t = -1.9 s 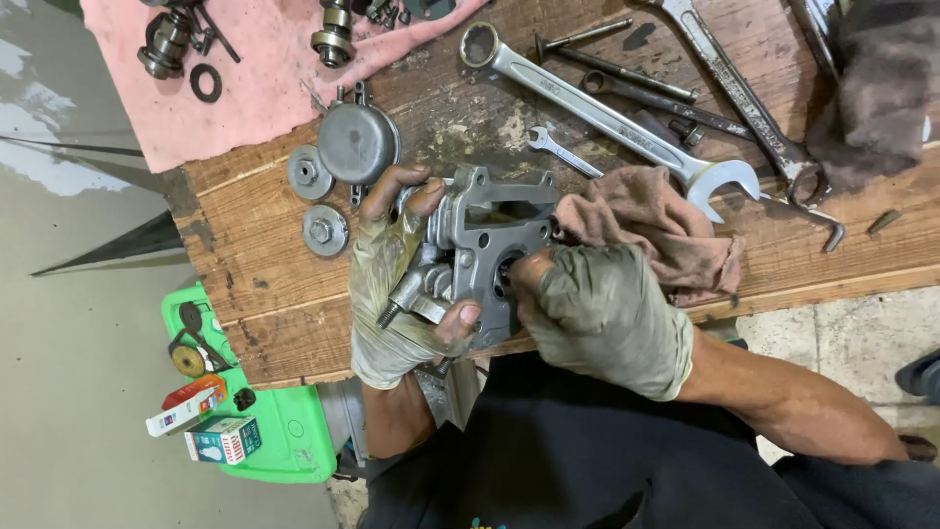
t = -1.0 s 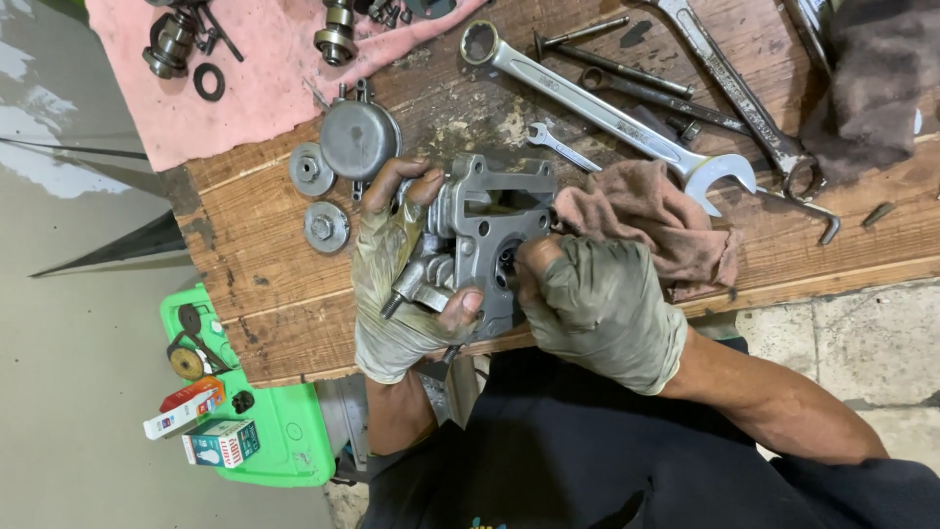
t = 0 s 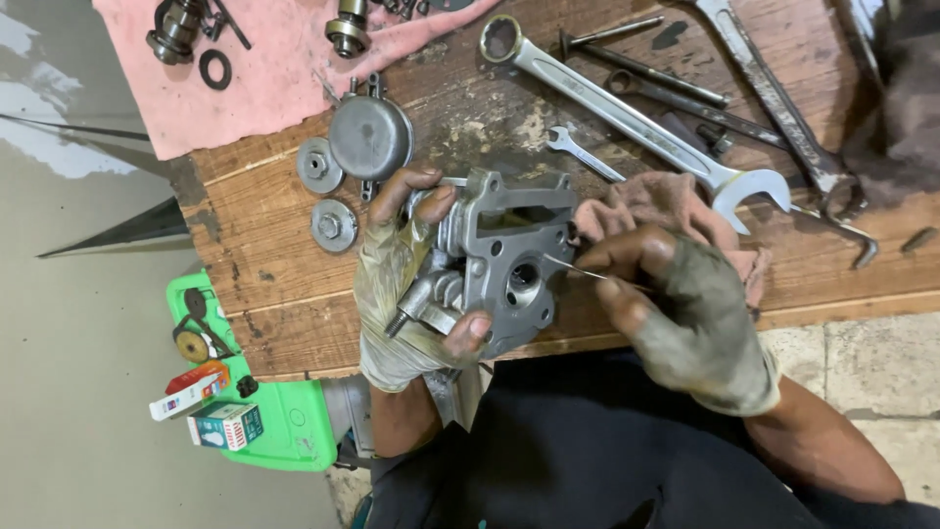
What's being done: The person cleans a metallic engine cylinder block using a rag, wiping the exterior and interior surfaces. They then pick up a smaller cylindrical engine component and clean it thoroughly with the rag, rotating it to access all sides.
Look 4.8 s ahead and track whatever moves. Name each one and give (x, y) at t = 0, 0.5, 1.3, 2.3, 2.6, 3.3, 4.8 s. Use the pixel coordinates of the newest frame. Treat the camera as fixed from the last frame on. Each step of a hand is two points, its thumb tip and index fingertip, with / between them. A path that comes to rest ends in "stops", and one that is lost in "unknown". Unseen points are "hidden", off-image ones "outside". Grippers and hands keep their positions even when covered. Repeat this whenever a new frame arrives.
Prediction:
gray metal engine cylinder head: (492, 264) (465, 240) (449, 244) (432, 238) (437, 243) (445, 248) (455, 259)
thin brass-handled pick tool: (609, 281) (603, 311) (499, 291) hidden hidden hidden (610, 265)
left hand: (478, 316)/(426, 178) (420, 277)/(411, 163) (409, 274)/(405, 149) (393, 267)/(402, 148) (404, 273)/(409, 151) (406, 279)/(405, 153) (444, 298)/(409, 154)
right hand: (608, 281)/(586, 259) (588, 341)/(577, 292) (510, 321)/(496, 309) (488, 252)/(459, 257) (476, 268)/(454, 272) (471, 291)/(471, 299) (580, 267)/(583, 258)

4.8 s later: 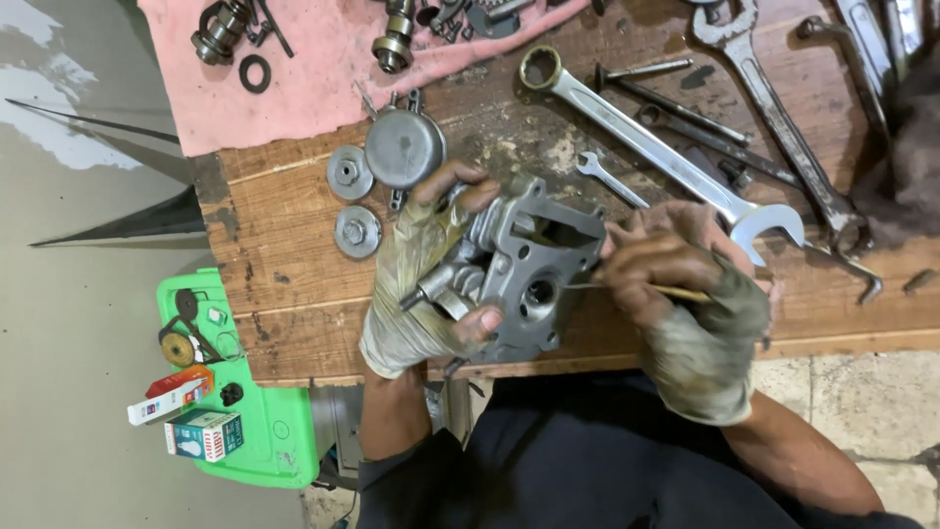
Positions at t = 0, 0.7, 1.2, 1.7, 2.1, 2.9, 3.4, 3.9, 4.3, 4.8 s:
gray metal engine cylinder head: (507, 272) (497, 237) (520, 270) (527, 286) (524, 283) (526, 285) (533, 293) (530, 297) (516, 285) (519, 310)
crumpled dusty-pink rag: (683, 235) (683, 235) (683, 235) (683, 235) (683, 235) (683, 235) (683, 235) (665, 281) (505, 303) (608, 271)
thin brass-handled pick tool: (646, 288) (673, 298) (666, 287) (664, 285) (674, 285) (700, 287) (711, 202) (742, 144) stops
left hand: (496, 308)/(467, 171) (479, 278)/(485, 177) (519, 318)/(503, 200) (522, 335)/(503, 212) (518, 331)/(504, 208) (519, 337)/(498, 206) (518, 356)/(486, 198) (515, 346)/(480, 208) (512, 314)/(497, 219) (517, 345)/(461, 211)
right hand: (619, 287)/(622, 279) (648, 275)/(646, 278) (627, 266)/(635, 271) (642, 275)/(644, 280) (599, 334)/(597, 328) (654, 281)/(662, 289) (726, 89)/(756, 92) (682, 307)/(680, 276) (539, 343)/(520, 295) (611, 296)/(603, 280)

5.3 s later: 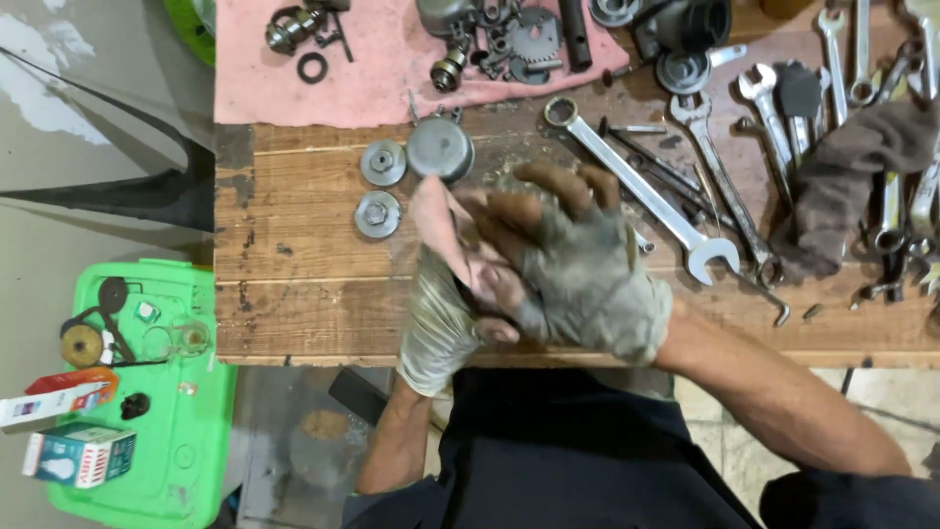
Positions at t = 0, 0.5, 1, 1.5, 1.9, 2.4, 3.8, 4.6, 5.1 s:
gray metal engine cylinder head: (507, 272) (524, 254) (489, 273) (445, 268) (451, 294) (503, 250) (496, 236) (512, 234) (505, 231)
crumpled dusty-pink rag: (463, 250) (601, 243) (555, 298) (520, 309) (638, 233) (643, 182) (669, 203) stops
left hand: (516, 302)/(510, 241) (485, 288)/(450, 194) (494, 312)/(422, 218) (449, 326)/(390, 250) (481, 353)/(420, 294) (541, 329)/(523, 238) (476, 311)/(419, 222) (461, 292)/(453, 270) (470, 294)/(447, 261)
right hand: (549, 281)/(516, 247) (613, 222)/(617, 224) (529, 302)/(585, 212) (502, 287)/(502, 244) (616, 228)/(615, 233) (646, 185)/(660, 161) (533, 331)/(557, 317) (594, 247)/(592, 236) (644, 243)/(657, 217)

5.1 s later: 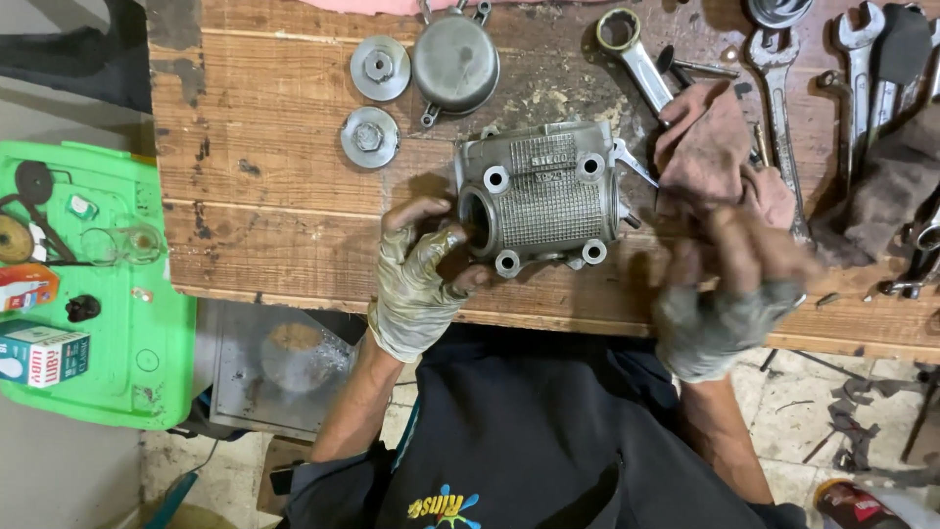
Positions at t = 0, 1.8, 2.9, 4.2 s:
gray metal engine cylinder head: (538, 195) (540, 199) (548, 200) (542, 176)
crumpled dusty-pink rag: (717, 162) (551, 262) (584, 271) (565, 209)
left hand: (485, 265)/(463, 226) (486, 226)/(524, 169) (484, 225)/(526, 173) (528, 232)/(488, 129)
right hand: (695, 226)/(724, 204) (541, 283)/(541, 283) (574, 297)/(573, 281) (575, 193)/(596, 181)

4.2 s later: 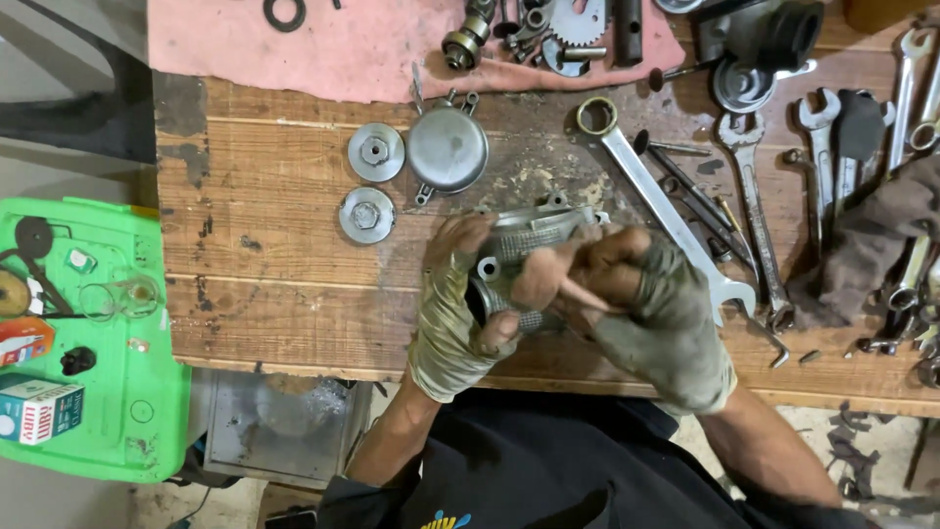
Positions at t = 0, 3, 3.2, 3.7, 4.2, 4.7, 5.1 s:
gray metal engine cylinder head: (532, 264) (484, 301) (497, 298) (551, 284) (542, 271) (540, 277) (555, 264)
crumpled dusty-pink rag: (555, 279) (443, 202) (465, 236) (574, 223) (541, 183) (540, 186) (566, 195)
left hand: (520, 318)/(480, 220) (517, 294)/(409, 203) (508, 302)/(415, 206) (577, 333)/(507, 207) (610, 339)/(508, 198) (602, 332)/(505, 206) (605, 331)/(505, 201)
right hand: (563, 277)/(582, 264) (458, 252)/(444, 257) (512, 292)/(481, 289) (610, 282)/(603, 232) (551, 218)/(539, 221) (528, 231)/(532, 238) (565, 220)/(554, 201)

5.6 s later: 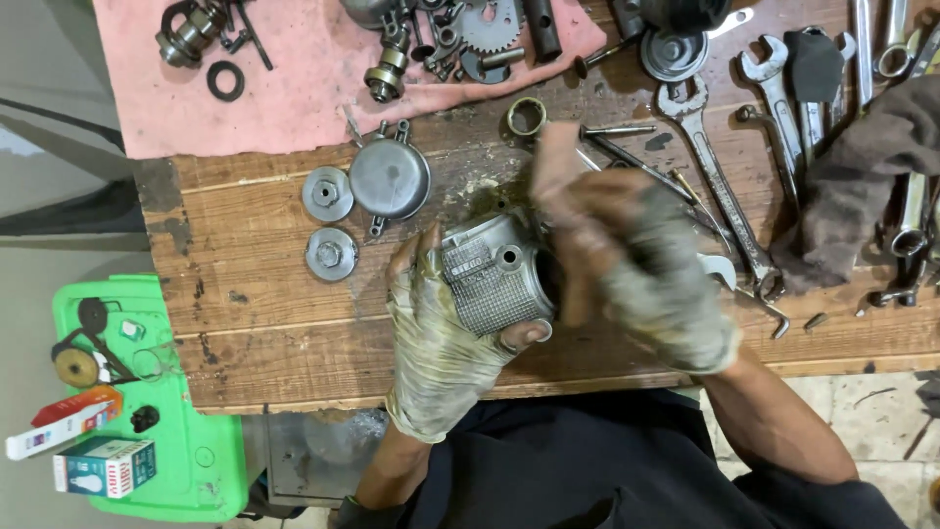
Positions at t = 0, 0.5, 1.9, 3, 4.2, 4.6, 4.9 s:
gray metal engine cylinder head: (496, 269) (503, 269) (510, 270) (516, 268) (423, 355) (426, 331) (433, 321)
crumpled dusty-pink rag: (561, 191) (513, 189) (550, 220) (578, 215) (283, 438) (361, 322) (333, 338)
left hand: (546, 332)/(429, 231) (541, 318)/(432, 229) (539, 319)/(435, 231) (538, 319)/(438, 234) (292, 467)/(325, 418) (364, 334)/(365, 267) (375, 344)/(343, 281)
right hand: (575, 238)/(563, 218) (525, 217)/(512, 202) (568, 311)/(532, 269) (581, 212)/(578, 240) (508, 402)/(498, 392) (460, 302)/(440, 241) (462, 295)/(445, 240)

